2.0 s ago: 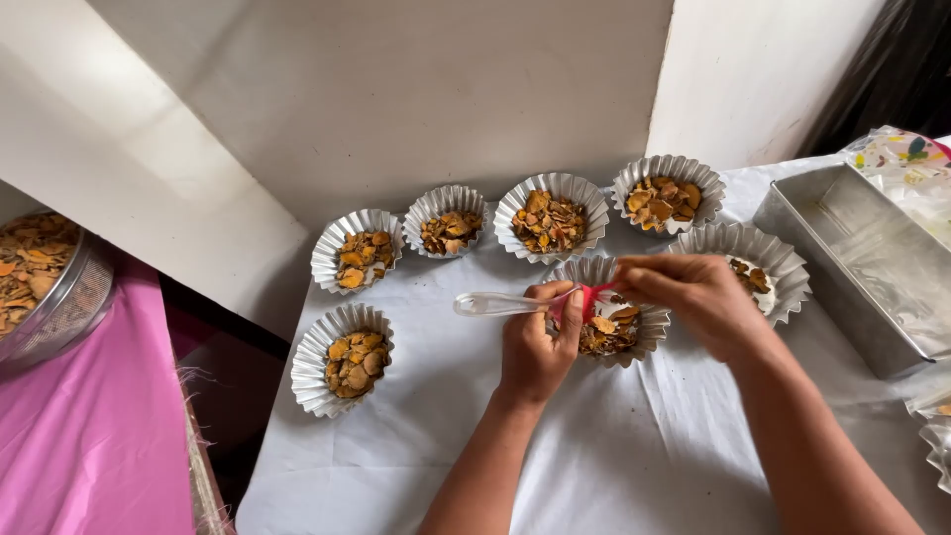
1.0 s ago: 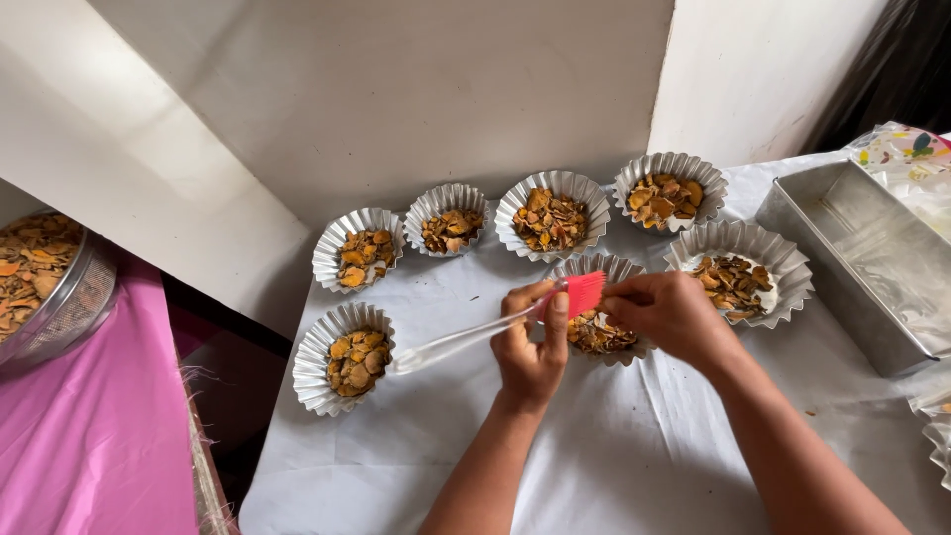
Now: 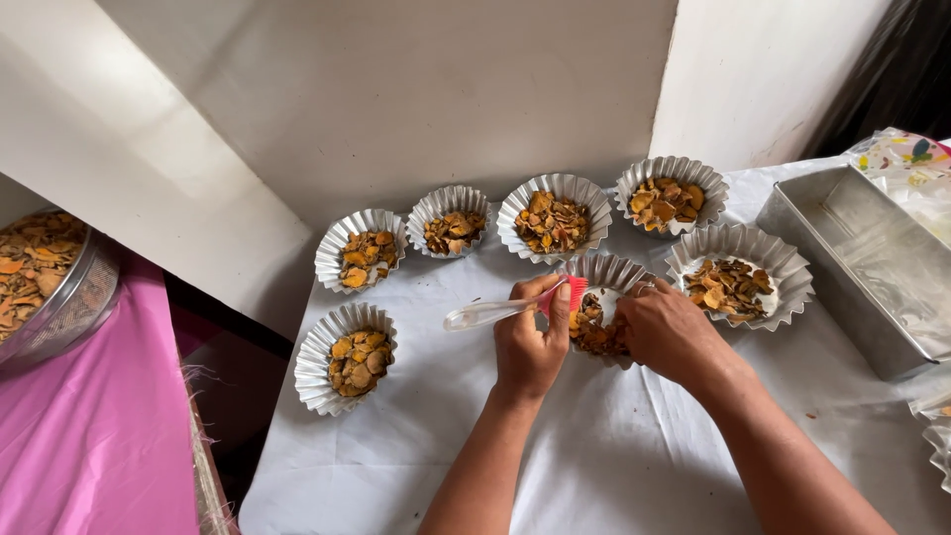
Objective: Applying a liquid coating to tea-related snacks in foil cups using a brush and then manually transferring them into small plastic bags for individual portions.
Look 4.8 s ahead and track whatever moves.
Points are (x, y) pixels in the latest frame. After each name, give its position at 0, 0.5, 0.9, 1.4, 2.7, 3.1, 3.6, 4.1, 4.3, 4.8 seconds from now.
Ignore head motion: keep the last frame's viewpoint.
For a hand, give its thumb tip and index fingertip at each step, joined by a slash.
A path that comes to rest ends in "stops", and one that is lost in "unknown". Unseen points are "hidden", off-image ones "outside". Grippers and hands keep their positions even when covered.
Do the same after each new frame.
red silicone brush with clear handle: (517, 306) (503, 319) (559, 307) (542, 299) (524, 305) (507, 287) (523, 285) (510, 288) (494, 322) (530, 326)
left hand: (565, 288)/(558, 276) (557, 294)/(547, 279) (592, 298)/(585, 289) (580, 291)/(575, 281) (576, 286)/(564, 275) (552, 280)/(545, 273) (572, 286)/(564, 282) (558, 283)/(551, 277) (550, 289)/(542, 276) (586, 301)/(581, 292)
right hand: (631, 331)/(625, 331) (618, 288)/(611, 286) (635, 271)/(624, 269) (640, 303)/(639, 283) (615, 282)/(624, 275) (701, 271)/(712, 268) (634, 339)/(636, 334) (621, 318)/(621, 315) (619, 309)/(617, 306) (623, 284)/(623, 277)

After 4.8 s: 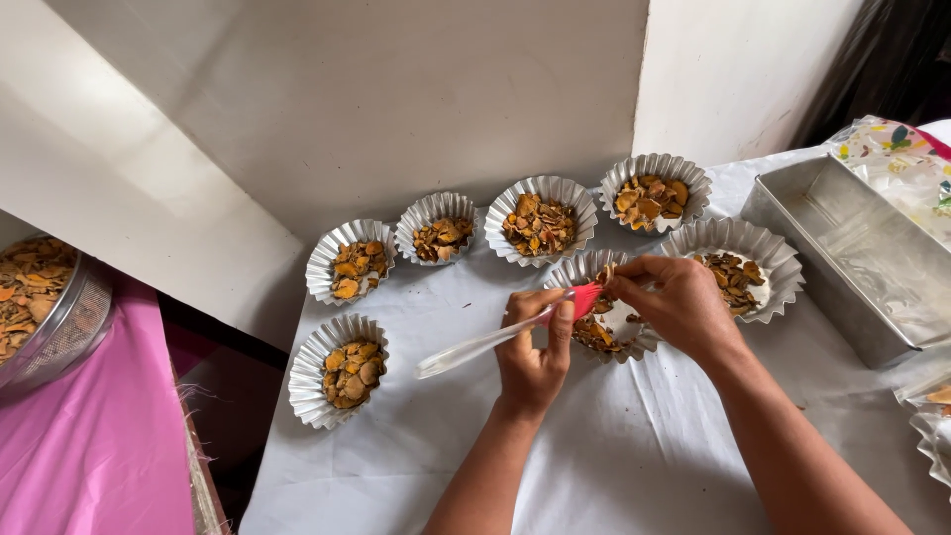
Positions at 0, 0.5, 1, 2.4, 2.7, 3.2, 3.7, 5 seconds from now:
red silicone brush with clear handle: (513, 331) (531, 309) (486, 315) (513, 302) (510, 306) (504, 308) (496, 309) (541, 311)
large dried orange slice: hidden hidden hidden (621, 270) (739, 260) (743, 282) stops
left hand: (567, 304)/(562, 295) (571, 305)/(569, 294) (535, 286)/(530, 278) (555, 294)/(553, 290) (555, 296)/(551, 286) (552, 292)/(544, 281) (549, 291)/(543, 281) (589, 311)/(584, 295)
right hand: (606, 284)/(606, 278) (737, 259)/(726, 254) (586, 329)/(562, 306) (644, 271)/(639, 244) (721, 255)/(717, 248) (592, 340)/(590, 326) (604, 309)/(601, 302) (649, 269)/(646, 262)

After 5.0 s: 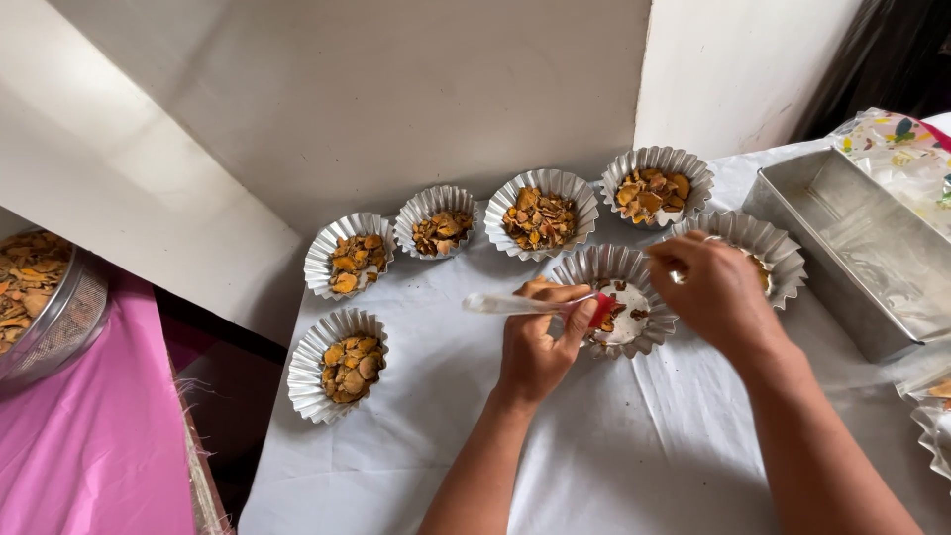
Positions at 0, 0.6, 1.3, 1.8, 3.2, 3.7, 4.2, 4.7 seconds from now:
red silicone brush with clear handle: (542, 306) (505, 303) (500, 307) (513, 301) (498, 309) (505, 306) (515, 300) (566, 305)
left hand: (592, 307)/(587, 290) (556, 282)/(552, 272) (550, 284)/(545, 273) (560, 290)/(556, 274) (547, 280)/(536, 265) (555, 281)/(544, 269) (562, 282)/(555, 270) (602, 309)/(595, 295)
right hand: (652, 264)/(648, 257) (591, 325)/(589, 317) (614, 268)/(612, 265) (706, 231)/(700, 227) (578, 329)/(570, 299) (605, 299)/(601, 294) (626, 267)/(625, 250) (674, 254)/(678, 241)

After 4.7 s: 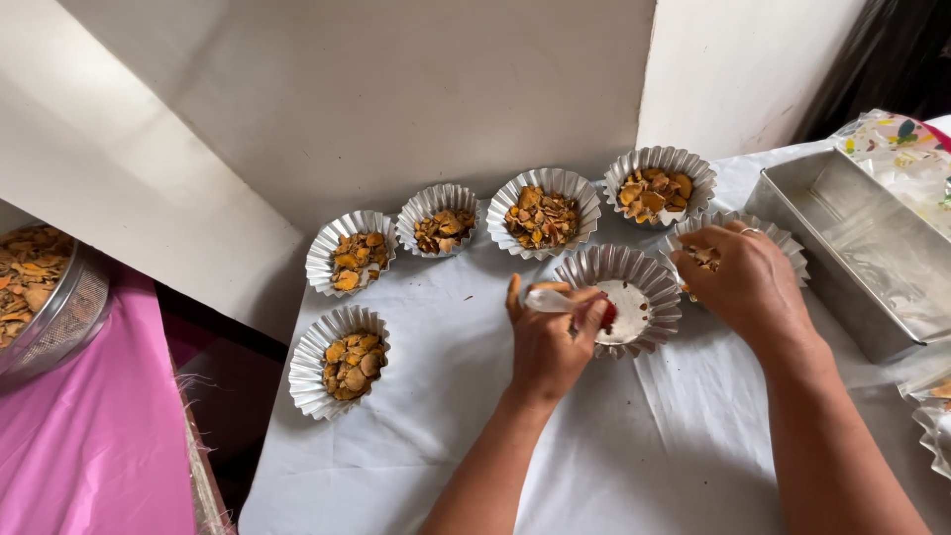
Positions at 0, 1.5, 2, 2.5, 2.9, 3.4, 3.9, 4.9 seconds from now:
red silicone brush with clear handle: (569, 305) (502, 307) (509, 302) (560, 304) (551, 304) (552, 308) (522, 303) (517, 301)
small dried orange slice: hidden hidden (614, 275) (704, 245) (721, 256) hidden hidden hidden
left hand: (605, 309)/(598, 294) (547, 279)/(537, 264) (556, 282)/(550, 268) (611, 308)/(607, 293) (604, 303)/(598, 285) (596, 295)/(588, 280) (565, 280)/(554, 262) (562, 278)/(548, 260)
right hand: (678, 254)/(682, 241) (586, 314)/(584, 310) (599, 286)/(593, 277) (706, 247)/(708, 247) (708, 251)/(696, 237) (645, 264)/(636, 256) (583, 321)/(587, 298) (576, 334)/(576, 323)

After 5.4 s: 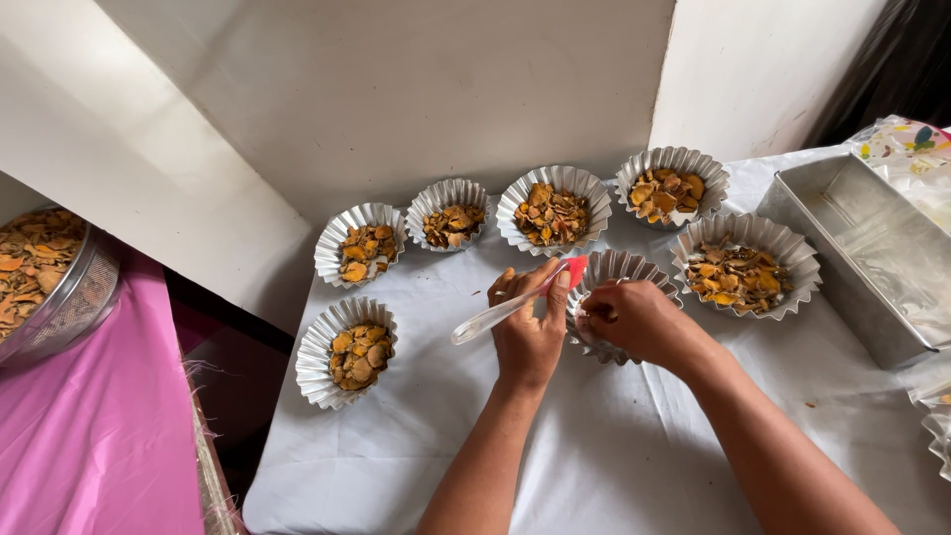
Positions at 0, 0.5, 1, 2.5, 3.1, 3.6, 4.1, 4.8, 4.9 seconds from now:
red silicone brush with clear handle: (523, 300) (524, 292) (525, 292) (527, 287) (519, 283) stops
small dried orange slice: hidden (619, 261) (664, 238) hidden hidden hidden hidden hidden hidden
left hand: (570, 277)/(556, 259) (570, 277)/(567, 266) (573, 285)/(574, 272) (566, 275)/(558, 265) (557, 273)/(548, 264) (557, 273)/(545, 265) (557, 273)/(545, 265) (559, 279)/(555, 267) (564, 281)/(559, 268)
right hand: (590, 324)/(588, 318) (622, 268)/(615, 257) (661, 252)/(657, 238) (596, 314)/(593, 292) (580, 328)/(578, 319) (568, 338)/(567, 330) (580, 329)/(580, 329) (661, 267)/(657, 253) (720, 261)/(710, 250)

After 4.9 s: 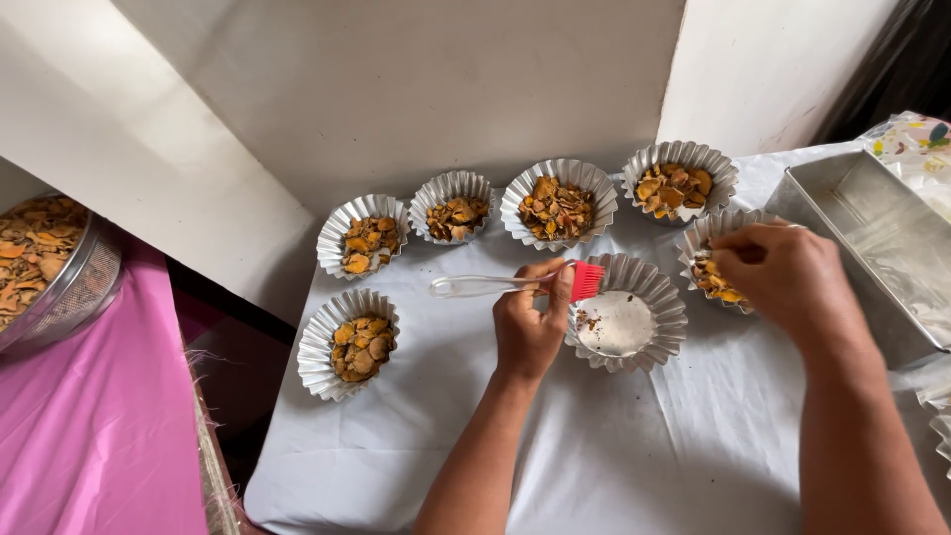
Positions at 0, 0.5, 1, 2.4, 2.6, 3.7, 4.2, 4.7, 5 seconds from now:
red silicone brush with clear handle: (519, 282) (466, 300) (333, 293) (352, 311) stops
large fluted metal cup: (623, 314) (623, 314) (623, 314) (830, 431) (843, 428) (857, 445) (857, 445) (857, 445) (873, 452)
fluted metal cup of dried slices: (740, 259) (740, 259) (740, 259) (740, 259) (740, 259) (577, 302) stops
left hand: (567, 277)/(562, 263) (500, 271)/(504, 249) (344, 297)/(323, 290) (409, 253)/(392, 241) (502, 253)/(489, 235) (537, 346)/(546, 330) (705, 447)/(727, 414) (743, 474)/(775, 443) (760, 477)/(788, 449)
right hand: (726, 259)/(716, 247) (687, 257)/(689, 263) (655, 288)/(646, 242) (799, 514)/(781, 462) (816, 515)/(795, 459) (940, 261)/outside unknown

